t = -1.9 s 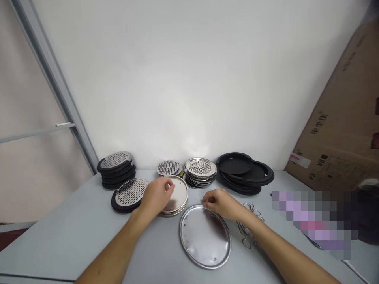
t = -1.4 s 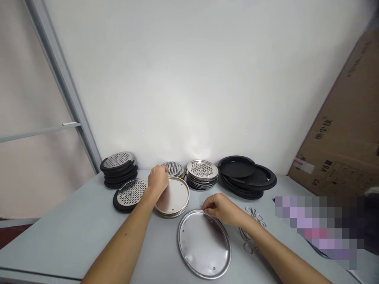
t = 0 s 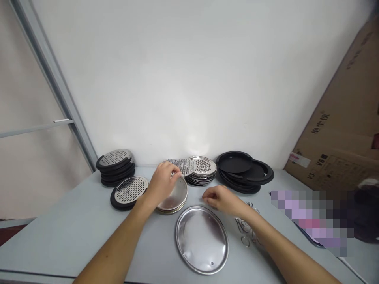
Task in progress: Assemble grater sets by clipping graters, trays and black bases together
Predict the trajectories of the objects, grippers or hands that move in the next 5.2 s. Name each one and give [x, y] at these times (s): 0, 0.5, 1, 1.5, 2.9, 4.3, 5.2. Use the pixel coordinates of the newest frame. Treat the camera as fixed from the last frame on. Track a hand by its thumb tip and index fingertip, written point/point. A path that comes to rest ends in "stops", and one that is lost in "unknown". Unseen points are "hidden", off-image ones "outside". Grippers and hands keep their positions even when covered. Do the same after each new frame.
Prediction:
round shiny metal tray: [202, 240] [202, 240] [203, 242] [209, 245] [200, 240] stops
flat perforated grater disc: [179, 167] [208, 193] [222, 178] [215, 184] [222, 242] [200, 231] [201, 232]
left hand: [180, 172]/[180, 175] [203, 203]/[205, 206] [210, 214]/[213, 217] [200, 210]/[204, 214] [199, 208]/[200, 209] [191, 273]/[196, 235] [191, 268]/[191, 242]
right hand: [206, 199]/[204, 201] [213, 177]/[207, 179] [226, 167]/[220, 165] [217, 170]/[212, 170] [210, 213]/[205, 214] [209, 216]/[202, 210] [212, 214]/[209, 218]

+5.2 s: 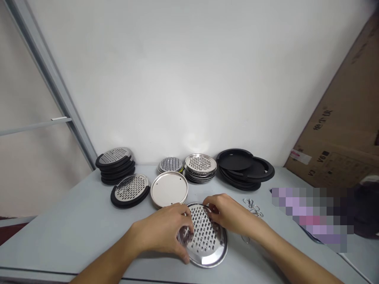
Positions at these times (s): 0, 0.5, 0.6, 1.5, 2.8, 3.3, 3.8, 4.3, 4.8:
flat perforated grater disc: [201, 230] [201, 230] [201, 230] [204, 231] [205, 234] stops
left hand: [191, 265]/[192, 240] [193, 265]/[191, 238] [195, 267]/[194, 237] outside/[222, 244] [190, 206]/[195, 207] stops
right hand: [212, 212]/[210, 215] [211, 212]/[208, 217] [212, 212]/[209, 218] [218, 217]/[212, 220] [210, 203]/[200, 205] [211, 208]/[200, 211] [208, 207]/[197, 212] [209, 209]/[198, 217] [209, 207]/[198, 213]

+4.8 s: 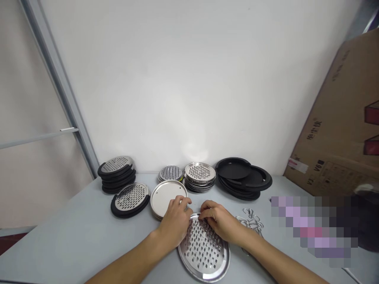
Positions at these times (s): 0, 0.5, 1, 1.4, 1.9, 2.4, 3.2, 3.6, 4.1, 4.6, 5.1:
rimmed perforated grater lid: [200, 172] [200, 172] [200, 172] [200, 172] [199, 170] [208, 165] [201, 218] [205, 239] [206, 246] [204, 245] [204, 244]
left hand: [187, 216]/[193, 215] [187, 216]/[193, 216] [187, 216]/[191, 216] [188, 215]/[191, 215] [188, 213]/[190, 213] [185, 205]/[190, 206] [188, 202]/[187, 193] [191, 252]/[195, 210] [183, 263]/[195, 222] [183, 264]/[195, 224] [186, 277]/[196, 219]
right hand: [209, 216]/[198, 222] [209, 217]/[198, 224] [208, 186]/[201, 182] [204, 181]/[201, 181] [204, 179]/[200, 181] [221, 170]/[219, 171] [215, 196]/[217, 201] [213, 210]/[209, 209] [208, 213]/[206, 216] [208, 220]/[205, 212] [209, 221]/[206, 216]

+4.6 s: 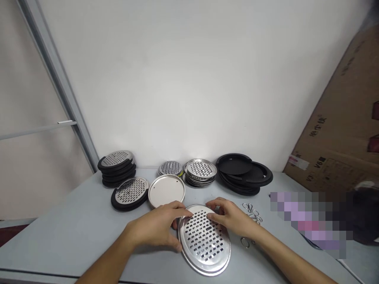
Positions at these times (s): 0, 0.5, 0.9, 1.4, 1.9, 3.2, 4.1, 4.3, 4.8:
left hand: [184, 256]/[195, 217] [187, 269]/[196, 213] [186, 272]/[195, 213] [185, 266]/[194, 212] [186, 265]/[193, 212] stops
right hand: [208, 214]/[206, 206] [209, 215]/[206, 210] [208, 215]/[203, 204] [207, 213]/[201, 205] [207, 214]/[198, 207] [246, 208]/[236, 207] [235, 217]/[228, 215] stops

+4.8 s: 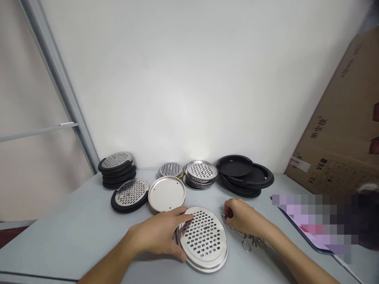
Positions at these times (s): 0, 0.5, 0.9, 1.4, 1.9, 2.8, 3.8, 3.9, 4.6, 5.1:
small metal ring clip: [225, 216] [228, 217] [210, 196] [205, 204] [203, 205] [200, 202] [199, 207] stops
left hand: [186, 267]/[195, 216] [190, 251]/[195, 216] [207, 209]/[203, 205] [208, 209]/[205, 210] [205, 209]/[202, 213] [199, 205]/[199, 206] [202, 204]/[199, 203] [203, 204]/[200, 204] [203, 205]/[203, 205] [200, 203]/[201, 204]
right hand: [233, 219]/[228, 219] [233, 215]/[227, 214] [213, 199]/[212, 198] [208, 206]/[207, 206] [204, 204]/[204, 207] [204, 202]/[201, 198] [203, 211]/[199, 219] [203, 209]/[200, 219] [205, 210]/[203, 219] [203, 206]/[201, 218]

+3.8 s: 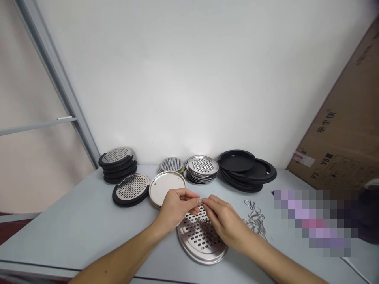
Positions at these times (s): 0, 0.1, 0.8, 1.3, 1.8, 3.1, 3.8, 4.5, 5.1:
left hand: [205, 199]/[201, 198] [205, 198]/[202, 198] [205, 200]/[205, 200] [202, 198]/[203, 199] [202, 199]/[198, 206] [203, 201]/[205, 206] [203, 199]/[205, 206] [201, 202]/[205, 207] [198, 203]/[202, 206]
right hand: [205, 205]/[201, 213] [205, 204]/[202, 214] [207, 205]/[205, 214] [205, 200]/[203, 213] [209, 212]/[201, 210] [202, 204]/[202, 216] [203, 202]/[201, 216] [205, 207]/[203, 218] [205, 206]/[208, 220]

